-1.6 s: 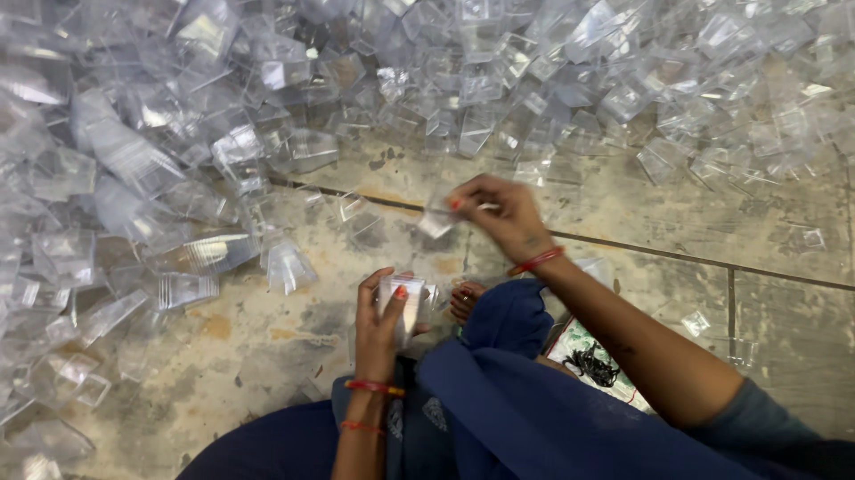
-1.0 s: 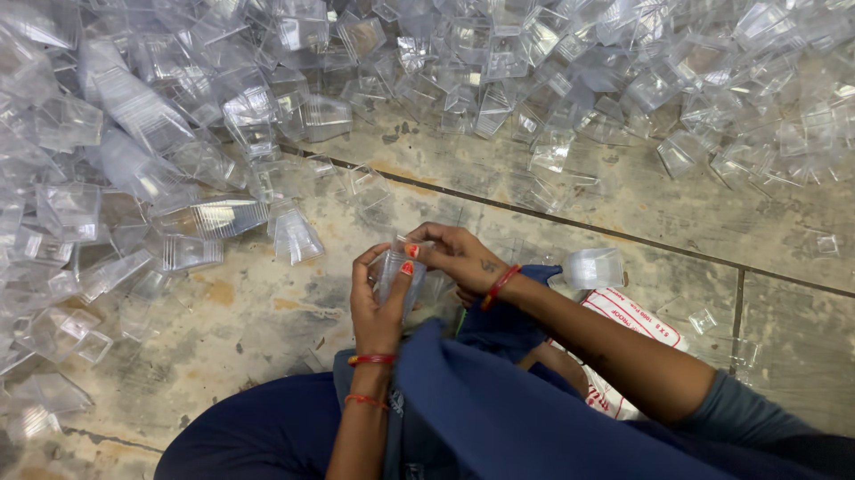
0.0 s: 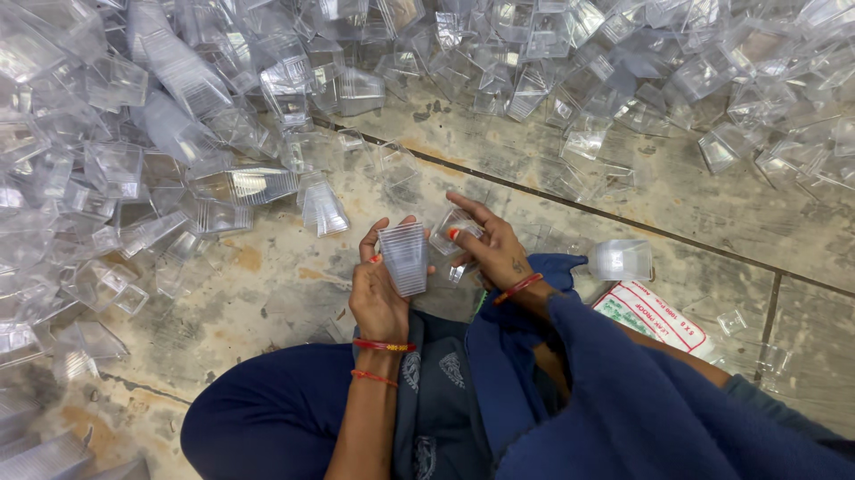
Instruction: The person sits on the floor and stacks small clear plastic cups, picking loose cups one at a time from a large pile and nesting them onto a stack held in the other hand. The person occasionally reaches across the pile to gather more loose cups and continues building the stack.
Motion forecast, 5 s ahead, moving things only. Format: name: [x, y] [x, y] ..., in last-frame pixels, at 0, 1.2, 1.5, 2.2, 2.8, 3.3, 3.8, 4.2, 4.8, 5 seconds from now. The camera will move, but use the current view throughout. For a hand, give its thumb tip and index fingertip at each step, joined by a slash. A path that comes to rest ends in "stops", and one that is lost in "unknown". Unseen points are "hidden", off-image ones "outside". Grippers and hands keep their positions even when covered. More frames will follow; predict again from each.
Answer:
stack of clear plastic cups: [403, 259] [402, 261] [400, 261] [398, 263] [381, 272] [385, 276] [408, 275] [370, 277] [318, 308] [340, 301]
clear plastic cup: [454, 232] [451, 244] [451, 245] [451, 245] [448, 247] [446, 250] [410, 239] hidden hidden hidden
short stack of clear cups: [323, 208] [323, 208] [323, 208] [323, 208] [323, 208] [323, 208] [323, 208] [323, 208] [321, 215] [365, 201]
left hand: [375, 255]/[386, 217] [374, 257]/[384, 218] [373, 256]/[384, 220] [369, 251]/[383, 223] [347, 248]/[368, 234] [358, 245]/[375, 230] [390, 246]/[385, 219] [388, 246]/[356, 218] [287, 282]/[287, 282] [322, 268]/[316, 259]
right hand: [455, 235]/[451, 195] [447, 251]/[440, 206] [447, 251]/[441, 207] [446, 251]/[440, 206] [444, 255]/[437, 209] [442, 249]/[436, 211] [412, 232]/[401, 218] [395, 160]/[394, 153] [326, 211]/[311, 198] [378, 195]/[364, 184]

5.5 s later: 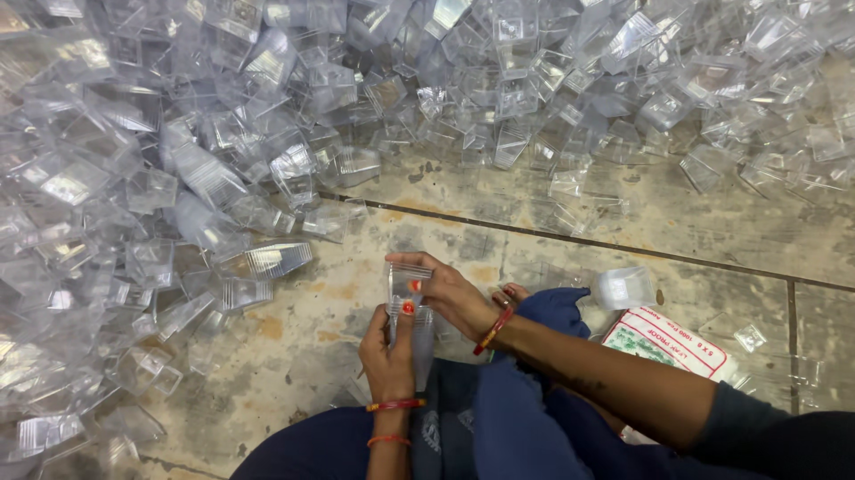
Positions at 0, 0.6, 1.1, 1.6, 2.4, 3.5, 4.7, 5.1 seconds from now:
stack of clear plastic cups: [413, 344] [414, 346] [414, 347] [400, 335] [364, 361] [318, 357] [303, 359] [295, 387]
short stack of clear cups: [407, 287] [410, 289] [408, 288] [397, 303] hidden hidden hidden hidden
clear plastic cup: [447, 318] [447, 318] [447, 318] [447, 318] [447, 318] [447, 318] [428, 263] hidden
clear plastic cup: hidden hidden hidden hidden [402, 281] [423, 234] hidden hidden
left hand: [407, 309]/[407, 312] [408, 308]/[408, 312] [410, 306]/[408, 310] [380, 309]/[357, 283] [355, 326]/[348, 298] [278, 337]/[268, 314] [259, 352]/[248, 335] [251, 377]/[236, 354]
right hand: [412, 278]/[391, 260] [414, 280]/[391, 261] [419, 275]/[391, 258] [422, 281]/[397, 268] [414, 267]/[399, 267] [441, 236]/[422, 230] [420, 275]/[417, 268] [366, 198]/[361, 189]

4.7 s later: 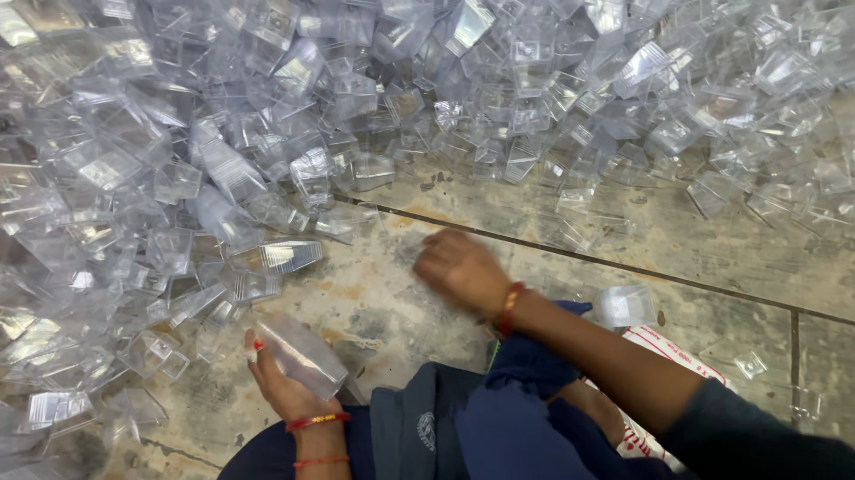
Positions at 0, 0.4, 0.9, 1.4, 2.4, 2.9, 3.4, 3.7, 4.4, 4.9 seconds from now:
stack of clear plastic cups: [302, 355] [292, 381] [301, 363] [280, 374] [368, 362] [386, 372] [350, 359] [351, 355] [381, 346] [468, 326]
clear plastic cup: hidden hidden hidden hidden [454, 281] [387, 313] hidden hidden hidden hidden
clear plastic cup: hidden hidden [453, 251] [445, 252] [445, 252] [445, 252] [490, 234] [642, 307] hidden hidden
clear plastic cup: hidden hidden hidden hidden hidden hidden hidden hidden [508, 231] [483, 289]
left hand: [261, 344]/[251, 328] [251, 367]/[238, 345] [259, 350]/[250, 327] [240, 373]/[228, 349] [356, 331]/[358, 293] [378, 342]/[372, 297] [329, 328]/[331, 302] [344, 329]/[329, 299] [385, 327]/[366, 290] [476, 304]/[466, 259]
right hand: [421, 281]/[419, 274] [374, 204]/[370, 195] [451, 230]/[465, 223] [330, 413]/[311, 403] [469, 270]/[460, 274] [406, 316]/[393, 321] [481, 251]/[483, 218] [611, 304]/[628, 267] [515, 246]/[526, 238] [499, 283]/[484, 281]

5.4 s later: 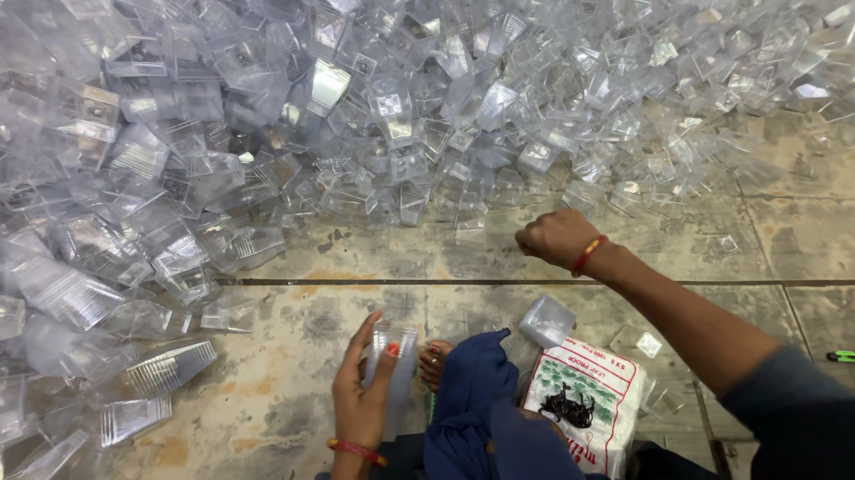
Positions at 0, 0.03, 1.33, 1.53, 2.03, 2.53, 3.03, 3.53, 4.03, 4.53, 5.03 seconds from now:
stack of clear plastic cups: [395, 380] [398, 378] [404, 358] [405, 360] [395, 380] [377, 396] [372, 407] [394, 388] [400, 393] [300, 432] outside
clear plastic cup: [470, 221] [470, 221] [463, 232] [417, 271] [398, 330] [465, 273] [557, 305] hidden hidden hidden hidden
left hand: [392, 349]/[375, 312] [396, 347]/[379, 311] [411, 340]/[386, 297] [412, 341]/[382, 295] [398, 346]/[373, 306] [378, 362]/[355, 325] [378, 374]/[355, 336] [399, 361]/[379, 317] [378, 362]/[366, 317] [245, 433]/[277, 367] outside
right hand: [520, 246]/[526, 243] [514, 245]/[519, 242] [462, 234]/[478, 235] [439, 263]/[438, 267] [405, 326]/[398, 328] [485, 277]/[478, 277] [567, 295]/[563, 289] [457, 301]/[473, 297] [413, 304]/[393, 311] [406, 349]/[396, 364] [417, 351]/[410, 354]

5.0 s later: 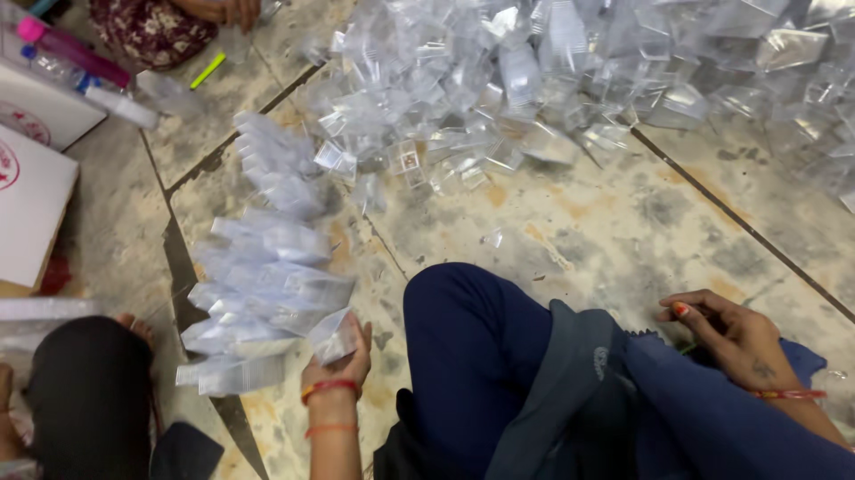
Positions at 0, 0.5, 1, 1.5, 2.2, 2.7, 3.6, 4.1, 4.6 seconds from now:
stack of clear plastic cups: [330, 337] [320, 312] hidden hidden hidden hidden hidden hidden hidden
ribbed stack of clear cups: [544, 151] [544, 151] [544, 151] [568, 156] [686, 288] [665, 279] [671, 275] [668, 275] [664, 274]
left hand: [321, 342]/[332, 316] [300, 336]/[332, 312] [342, 226]/[327, 210] [545, 174]/[518, 161] [615, 286]/[625, 253] [617, 266]/[637, 269] [615, 260]/[636, 257] stops
right hand: [682, 311]/[667, 307] [683, 315]/[666, 307] [645, 325]/[635, 317] [637, 327]/[630, 323] [679, 269]/[660, 257] [685, 273]/[657, 258] [653, 291]/[664, 248] stops

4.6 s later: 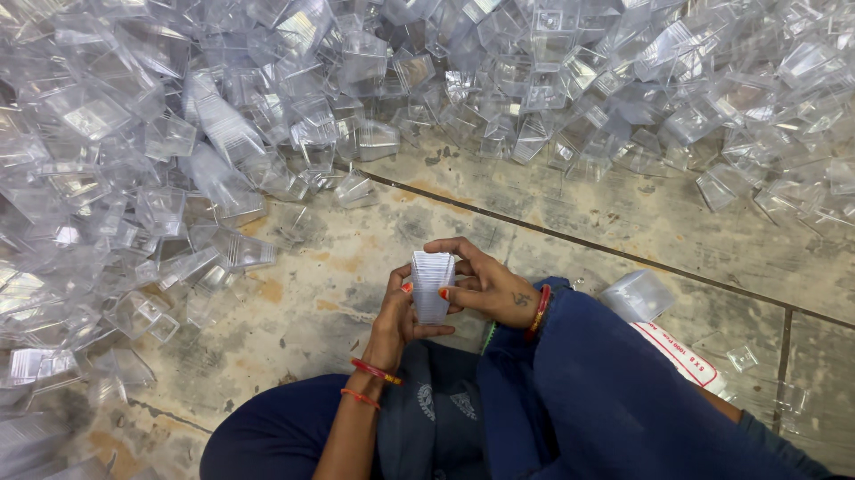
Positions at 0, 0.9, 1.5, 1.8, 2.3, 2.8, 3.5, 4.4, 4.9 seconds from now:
ribbed stack of clear cups: [432, 287] [431, 289] [430, 292] [430, 293] [414, 302] [345, 315] [373, 310] [387, 315] [404, 319]
clear plastic cup: [353, 189] [353, 189] [353, 189] [353, 189] [353, 189] [344, 188] [369, 278] hidden hidden
small stack of clear cups: [377, 140] [377, 140] [377, 140] [377, 140] [377, 140] [377, 140] [377, 140] [402, 250] [412, 265]
left hand: [408, 286]/[420, 261] [406, 283]/[422, 265] [406, 279]/[422, 267] [406, 278]/[421, 268] [391, 274]/[410, 266] [309, 300]/[345, 280] [354, 280]/[347, 262] [393, 289]/[386, 271] [417, 294]/[403, 278]
right hand: [445, 293]/[428, 248] [444, 297]/[427, 253] [443, 301]/[424, 256] [440, 303]/[421, 257] [428, 309]/[410, 265] [363, 195]/[372, 192] [374, 259]/[377, 267] [420, 247]/[410, 231] [425, 258]/[416, 245]

